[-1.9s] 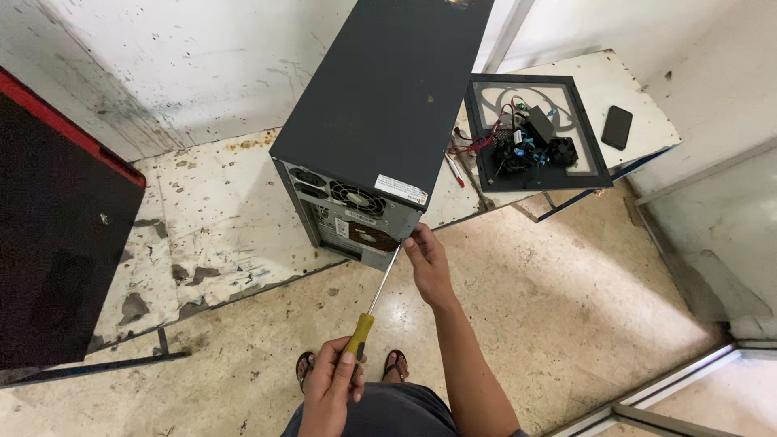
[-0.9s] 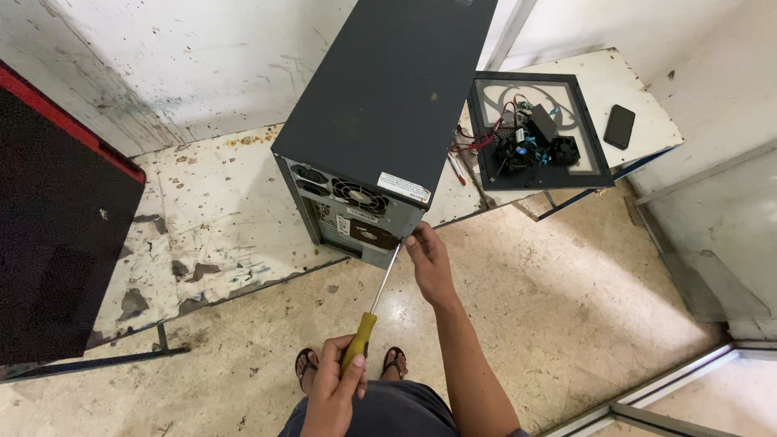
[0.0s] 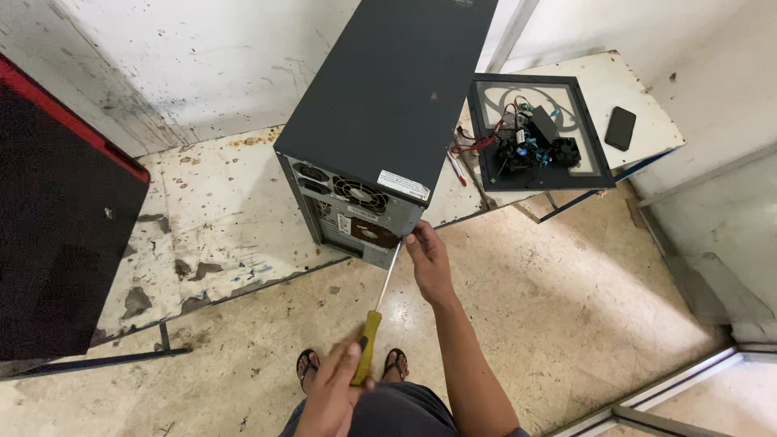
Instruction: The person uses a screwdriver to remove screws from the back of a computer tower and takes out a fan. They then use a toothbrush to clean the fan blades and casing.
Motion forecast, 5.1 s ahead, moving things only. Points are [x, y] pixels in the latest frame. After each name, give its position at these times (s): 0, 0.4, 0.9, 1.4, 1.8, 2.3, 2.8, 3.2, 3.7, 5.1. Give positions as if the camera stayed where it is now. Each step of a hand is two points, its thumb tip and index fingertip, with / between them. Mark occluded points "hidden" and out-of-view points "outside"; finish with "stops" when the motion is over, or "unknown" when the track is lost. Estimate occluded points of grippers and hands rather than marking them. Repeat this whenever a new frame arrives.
left hand: [357, 346]/[360, 329] [348, 340]/[374, 345] [364, 354]/[372, 350] [362, 358]/[355, 343] [358, 354]/[350, 343] [360, 354]/[351, 340] [359, 353]/[357, 340] [349, 342]/[354, 348] [350, 341]/[356, 329] [360, 344]/[351, 337]

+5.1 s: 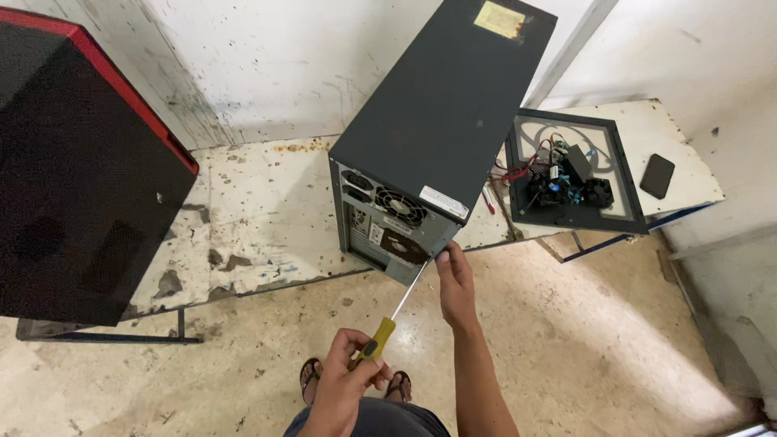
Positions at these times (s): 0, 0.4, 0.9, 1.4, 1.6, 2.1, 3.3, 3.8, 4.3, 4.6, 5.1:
yellow-handled screwdriver: [390, 320] [391, 317] [387, 321] [391, 322] [390, 322] [393, 319] [311, 353] [308, 361] [308, 334] [331, 314] [330, 300]
left hand: [379, 353]/[371, 345] [373, 342]/[378, 344] [371, 354]/[370, 347] [369, 346]/[380, 350] [371, 349]/[377, 351] [387, 352]/[383, 334] [299, 377]/[298, 372] [302, 386]/[303, 382] [303, 365]/[307, 358] [318, 344]/[323, 339] [319, 331]/[321, 325]
right hand: [443, 253]/[436, 234] [449, 263]/[445, 251] [446, 248]/[434, 247] [432, 265]/[440, 254] [433, 261]/[425, 253] [435, 254]/[434, 248] [476, 254]/[473, 249] [474, 227]/[471, 226] [469, 216]/[466, 211] [441, 254]/[416, 230] [432, 247]/[431, 234]

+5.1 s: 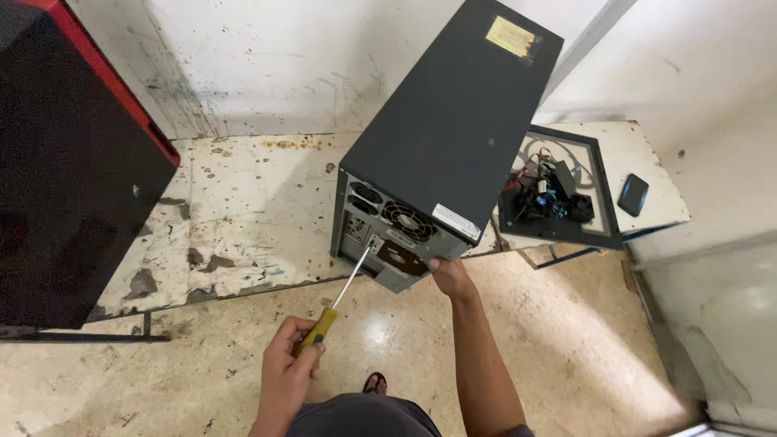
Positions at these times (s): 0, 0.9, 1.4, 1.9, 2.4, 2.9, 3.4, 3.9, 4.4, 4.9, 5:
yellow-handled screwdriver: [330, 311] [334, 303] [333, 302] [334, 302] [344, 306] [350, 308] [341, 303] [347, 308] [346, 307] [348, 307] [341, 305]
left hand: [319, 344]/[320, 337] [320, 332]/[324, 325] [320, 334]/[321, 330] [320, 335]/[321, 329] [337, 329]/[336, 332] [359, 344]/[338, 325] [336, 337]/[339, 318] [335, 337]/[341, 328] [347, 341]/[337, 330] [331, 331]/[344, 330] [324, 329]/[346, 328]
right hand: [431, 258]/[430, 244] [430, 257]/[425, 237] [429, 258]/[424, 241] [427, 257]/[423, 233] [427, 257]/[425, 241] [427, 255]/[426, 240] [426, 255]/[424, 232] stops

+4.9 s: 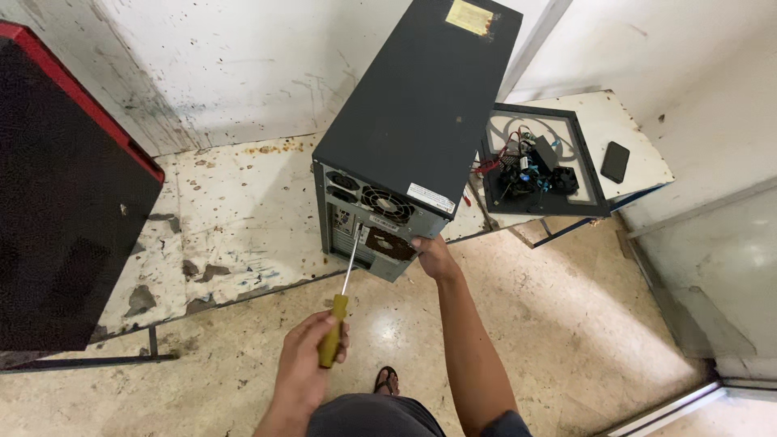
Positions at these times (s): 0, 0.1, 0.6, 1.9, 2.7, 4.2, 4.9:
yellow-handled screwdriver: [341, 296] [335, 294] [334, 295] [334, 295] [339, 297] [329, 298] [324, 307]
left hand: [327, 320]/[341, 319] [320, 319]/[342, 316] [327, 323]/[323, 320] [324, 330]/[319, 316] [340, 334]/[327, 319] [329, 326]/[321, 315] [322, 333]/[314, 322]
right hand: [413, 238]/[410, 220] [412, 238]/[409, 218] [412, 240]/[405, 216] [409, 239]/[406, 218] [410, 238]/[407, 217] [412, 244]/[404, 218] [411, 221]/[406, 205]

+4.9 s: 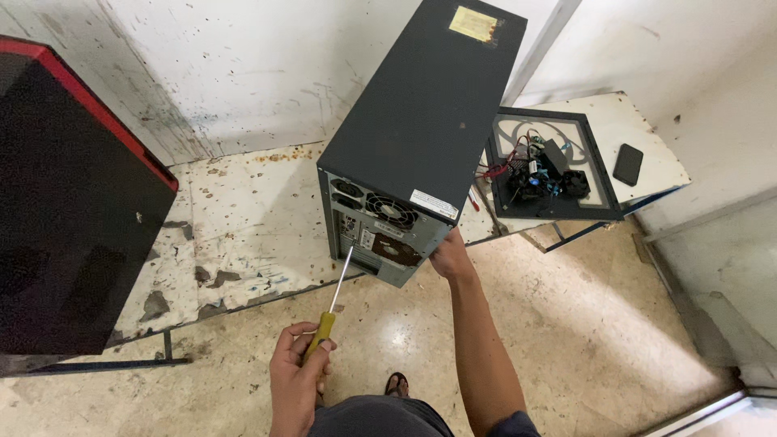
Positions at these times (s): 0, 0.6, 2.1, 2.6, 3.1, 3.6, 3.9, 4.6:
yellow-handled screwdriver: [328, 313] [303, 326] [323, 378] [418, 334] [421, 314] [438, 288] [447, 252] [441, 221]
black square case fan: hidden [445, 233] [417, 215] stops
red and white toothbrush: [474, 202] [474, 202] [474, 202] [474, 202] [474, 202] [474, 202] [474, 202] [463, 176]
left hand: [326, 339]/[319, 328] [301, 353]/[291, 341] [313, 398]/[322, 391] [416, 352]/[409, 339] [418, 319]/[418, 312] [437, 290]/[438, 288] [449, 254]/[445, 254] [451, 233]/[442, 221]
right hand: [415, 227]/[411, 211] [447, 217]/[451, 209] [441, 231]/[437, 224] [516, 265]/[493, 247] [492, 246]/[487, 248] [476, 218]/[474, 218] [473, 213]/[468, 210] [481, 181]/[481, 171]

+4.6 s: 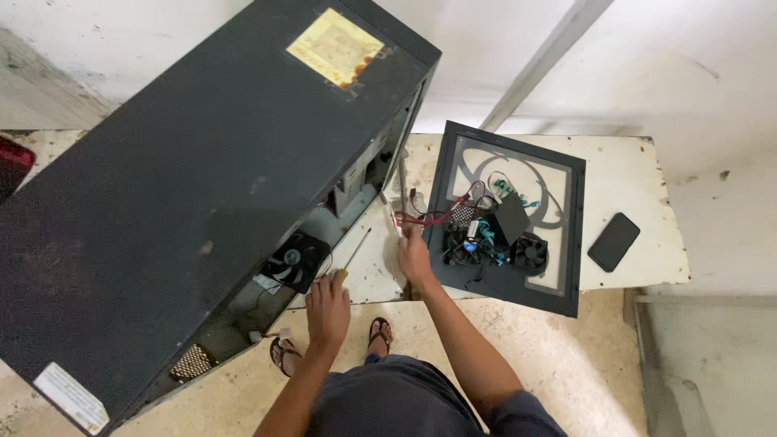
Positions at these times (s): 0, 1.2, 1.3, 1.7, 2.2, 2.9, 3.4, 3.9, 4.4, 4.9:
black square case fan: [295, 260] [301, 351] [282, 378] outside outside outside outside outside outside outside
red and white toothbrush: [392, 218] [341, 279] [322, 311] outside outside outside outside [204, 412] outside outside
left hand: [344, 292]/[336, 276] [275, 399]/[271, 397] [253, 429]/[251, 417] outside outside outside outside outside outside outside
right hand: [401, 237]/[409, 222] [329, 328]/[338, 286] [305, 365]/[324, 335] outside outside outside outside outside outside outside

